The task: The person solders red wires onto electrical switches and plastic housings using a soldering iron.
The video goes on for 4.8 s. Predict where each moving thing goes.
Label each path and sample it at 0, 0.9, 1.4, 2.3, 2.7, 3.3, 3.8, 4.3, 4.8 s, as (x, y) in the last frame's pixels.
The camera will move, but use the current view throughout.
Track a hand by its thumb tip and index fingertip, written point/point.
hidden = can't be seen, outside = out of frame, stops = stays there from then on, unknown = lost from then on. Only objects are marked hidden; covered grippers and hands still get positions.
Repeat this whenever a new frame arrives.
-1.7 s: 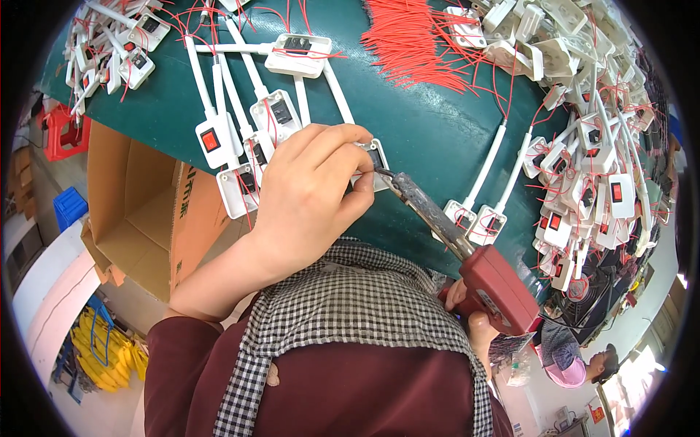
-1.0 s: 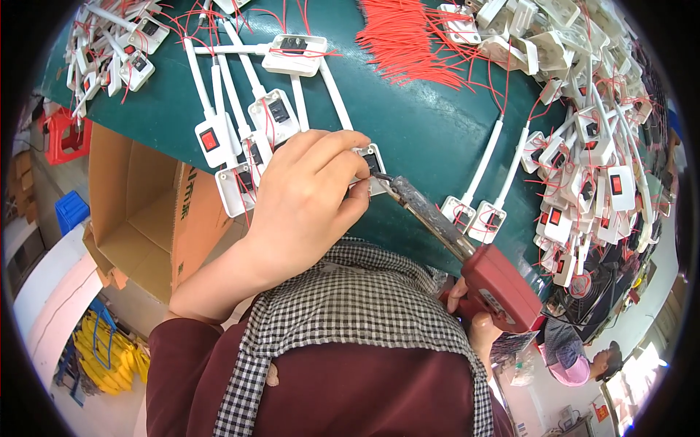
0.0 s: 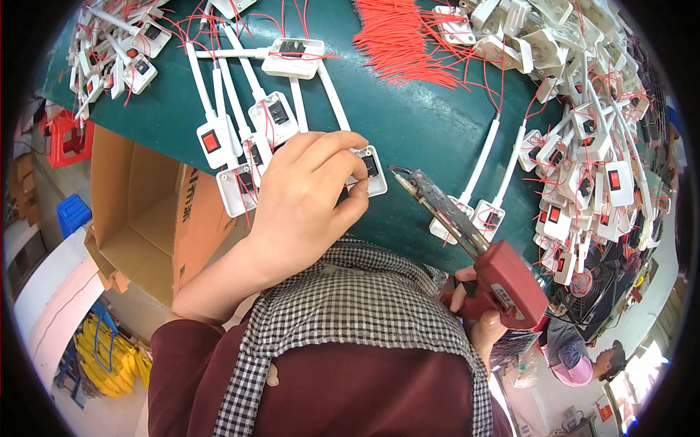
red soldering gun: (495, 269) (572, 311) (567, 296) (557, 297) (549, 295) (490, 291) (484, 290) (479, 286) (488, 285)
white switch housing with tube: (369, 172) (467, 216) (450, 221) stops
white switch housing with tube: (293, 58) (293, 58) (293, 58) (369, 187) (369, 193) stops
left hand: (353, 181)/(351, 176) (445, 245)/(496, 230) (394, 93)/(415, 54) (379, 229)/(393, 219) (356, 229)/(368, 226) (353, 199)/(353, 194) stops
right hand: (491, 324)/(474, 258) (558, 347)/(566, 287) (557, 335)/(546, 278) (540, 338)/(547, 275) (531, 339)/(544, 271) (479, 343)/(473, 271) (475, 342)/(470, 269) (470, 337)/(466, 268) (481, 339)/(477, 267)

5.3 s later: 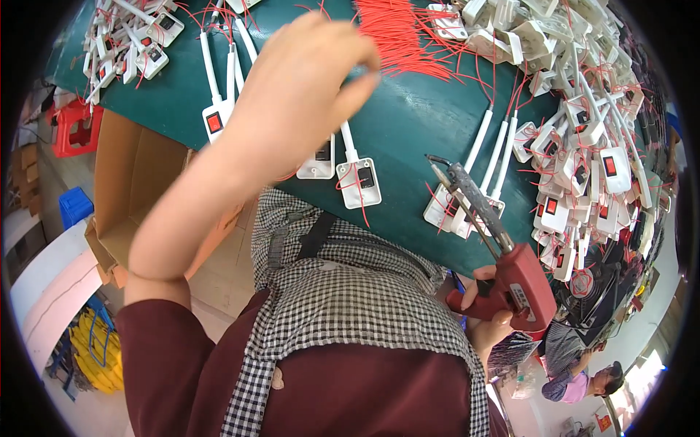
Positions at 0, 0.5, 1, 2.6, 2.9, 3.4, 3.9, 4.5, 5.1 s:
red soldering gun: (517, 271) (522, 278) (508, 286) (486, 278) (511, 274) (557, 294) (552, 287) (545, 290) (498, 275)
white switch housing with tube: (359, 182) (359, 182) (359, 182) (363, 184) (363, 178) (436, 192) (464, 215) stops
white switch housing with tube: (317, 161) (317, 161) (317, 161) (317, 161) (317, 161) (317, 161) (314, 155) (332, 155) (331, 154)
short red wire: hidden (410, 34) (362, 158) (353, 185) hidden hidden hidden hidden hidden
left hand: (360, 74)/(361, 65) (402, 37)/(396, 34) (345, 159)/(348, 155) (344, 193)/(345, 189) (347, 211)/(382, 169) (422, 221)/(462, 203) (289, 188)/(287, 179) (306, 180)/(297, 175) (315, 155)/(323, 144)
right hand: (509, 320)/(491, 256) (515, 326)/(499, 262) (499, 337)/(487, 268) (479, 330)/(467, 266) (504, 324)/(490, 261) (545, 331)/(550, 275) (535, 327)/(545, 268) (532, 340)/(525, 275) (483, 332)/(462, 261)

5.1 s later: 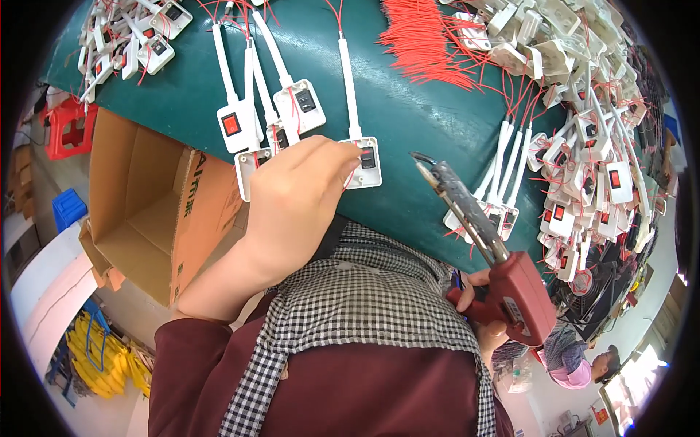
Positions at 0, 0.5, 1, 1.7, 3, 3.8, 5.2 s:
red soldering gun: (514, 280) (490, 266) (483, 261) (525, 266) (547, 283) (485, 272) (493, 271)
short red wire: hidden hidden hidden hidden (452, 62) (363, 168) (349, 176)
left hand: (342, 162)/(353, 151) (342, 165)/(348, 164) (342, 166)/(348, 163) (351, 159)/(354, 148) (439, 66)/(433, 61) (343, 173)/(346, 172) (344, 178)/(353, 165)
right hand: (504, 334)/(477, 265) (487, 322)/(470, 250) (480, 316)/(465, 252) (515, 322)/(492, 254) (533, 333)/(526, 267) (479, 327)/(467, 253) (485, 329)/(468, 259)

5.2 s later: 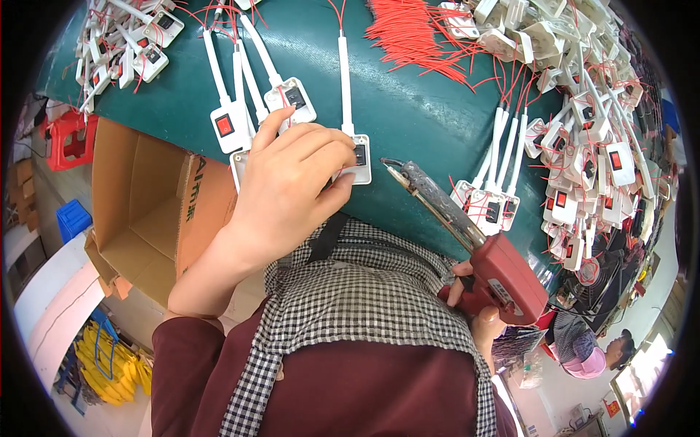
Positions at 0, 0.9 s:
red soldering gun: (495, 262) (538, 275)
left hand: (337, 172)/(345, 158) (339, 170)/(359, 141)
right hand: (489, 322)/(470, 252) (528, 326)/(510, 255)

